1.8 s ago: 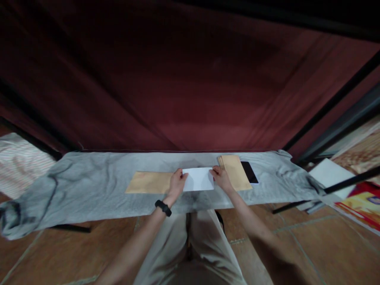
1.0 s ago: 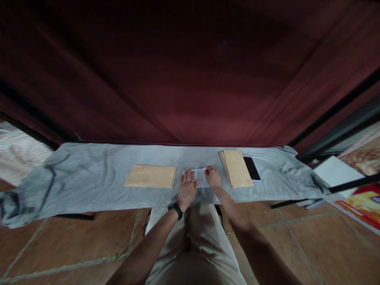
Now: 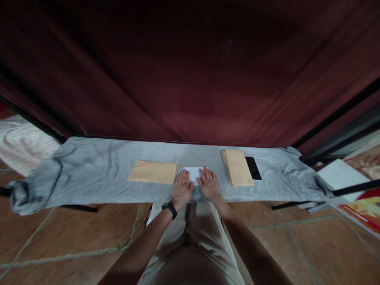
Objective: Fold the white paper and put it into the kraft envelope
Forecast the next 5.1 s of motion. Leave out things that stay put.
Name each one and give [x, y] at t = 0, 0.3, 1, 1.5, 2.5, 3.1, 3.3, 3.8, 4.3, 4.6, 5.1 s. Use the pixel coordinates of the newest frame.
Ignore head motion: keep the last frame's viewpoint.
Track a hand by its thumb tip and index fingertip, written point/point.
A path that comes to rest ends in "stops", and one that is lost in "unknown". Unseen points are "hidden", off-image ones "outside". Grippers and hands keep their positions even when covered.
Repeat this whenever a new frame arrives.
left hand: [191, 183]/[187, 173] [197, 180]/[196, 171] stops

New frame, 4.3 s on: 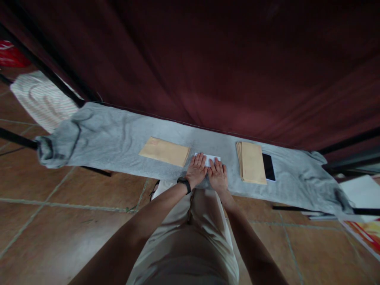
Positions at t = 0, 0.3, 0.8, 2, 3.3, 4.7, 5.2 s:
left hand: [206, 168]/[205, 158] [206, 170]/[206, 160] [205, 170]/[206, 160] [210, 173]/[210, 162] [205, 170]/[205, 160] [195, 169]/[194, 150] [174, 169]/[182, 147]

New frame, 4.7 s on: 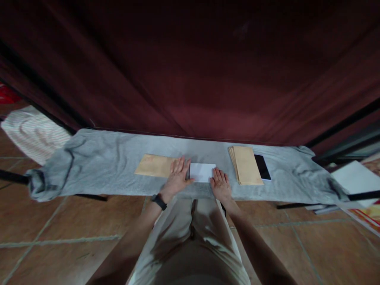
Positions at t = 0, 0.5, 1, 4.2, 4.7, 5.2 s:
kraft envelope: [160, 166] [160, 166] [161, 166] [194, 200] [192, 196] [179, 183]
left hand: [192, 180]/[189, 162] [171, 183]/[178, 160] [170, 183]/[177, 159] [182, 202]/[196, 185] [184, 203]/[198, 187] [175, 192]/[183, 172]

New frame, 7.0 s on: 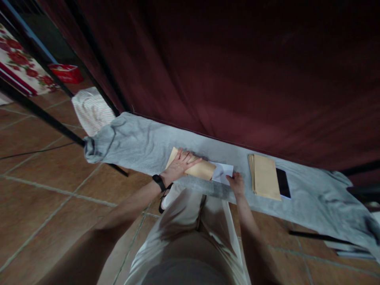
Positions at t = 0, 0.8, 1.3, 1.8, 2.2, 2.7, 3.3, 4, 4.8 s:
kraft envelope: [191, 165] [190, 164] [195, 167] [202, 169] [203, 169] [203, 170] [203, 170] [211, 162] [213, 161]
left hand: [187, 174]/[201, 159] [187, 176]/[193, 154] [192, 179]/[198, 156] [198, 181]/[204, 159] [199, 179]/[206, 159] [198, 178]/[207, 160] [197, 176]/[208, 160] [210, 177]/[207, 176] [206, 174]/[205, 163]
right hand: [227, 175]/[229, 178] [238, 176]/[234, 176] [227, 174]/[226, 180] [217, 175]/[214, 177] [221, 176]/[226, 169] [220, 177]/[219, 178] [221, 179]/[220, 179] [223, 178]/[222, 176] [225, 182]/[224, 173]

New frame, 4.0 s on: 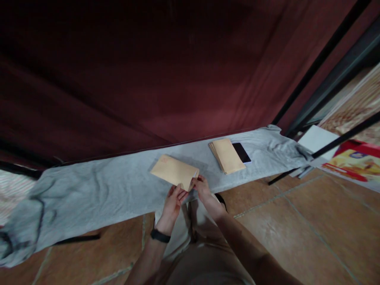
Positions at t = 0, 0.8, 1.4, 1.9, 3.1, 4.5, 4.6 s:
left hand: [181, 186]/[179, 186] [178, 185]/[174, 174] [180, 188]/[182, 186] [183, 197]/[185, 186] [187, 166]/[188, 159] [185, 187]/[191, 181] [184, 186]/[190, 180]
right hand: [192, 179]/[192, 178] [197, 181]/[193, 174] [192, 182]/[190, 182] [186, 193]/[181, 184] [182, 194]/[180, 184] [191, 187]/[186, 176] [191, 187]/[186, 176]

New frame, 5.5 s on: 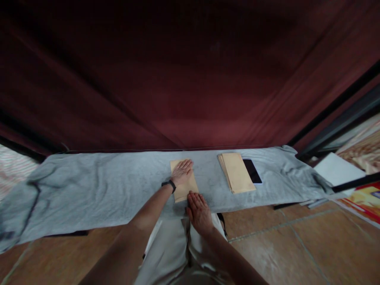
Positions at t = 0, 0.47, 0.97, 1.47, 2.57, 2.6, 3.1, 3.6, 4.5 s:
left hand: [191, 171]/[196, 165] [190, 189]/[195, 182] [183, 196]/[182, 185] [183, 196]/[174, 180] [191, 182]/[192, 173] [191, 181]/[191, 172] [194, 173]/[196, 164] [204, 195]/[207, 184] [187, 201]/[183, 192]
right hand: [189, 209]/[188, 196] [189, 209]/[188, 197] [189, 208]/[188, 197] [188, 206]/[187, 195] [201, 203]/[198, 194] [200, 205]/[197, 194] [201, 206]/[199, 193] [209, 199]/[211, 186] [206, 188]/[207, 190]

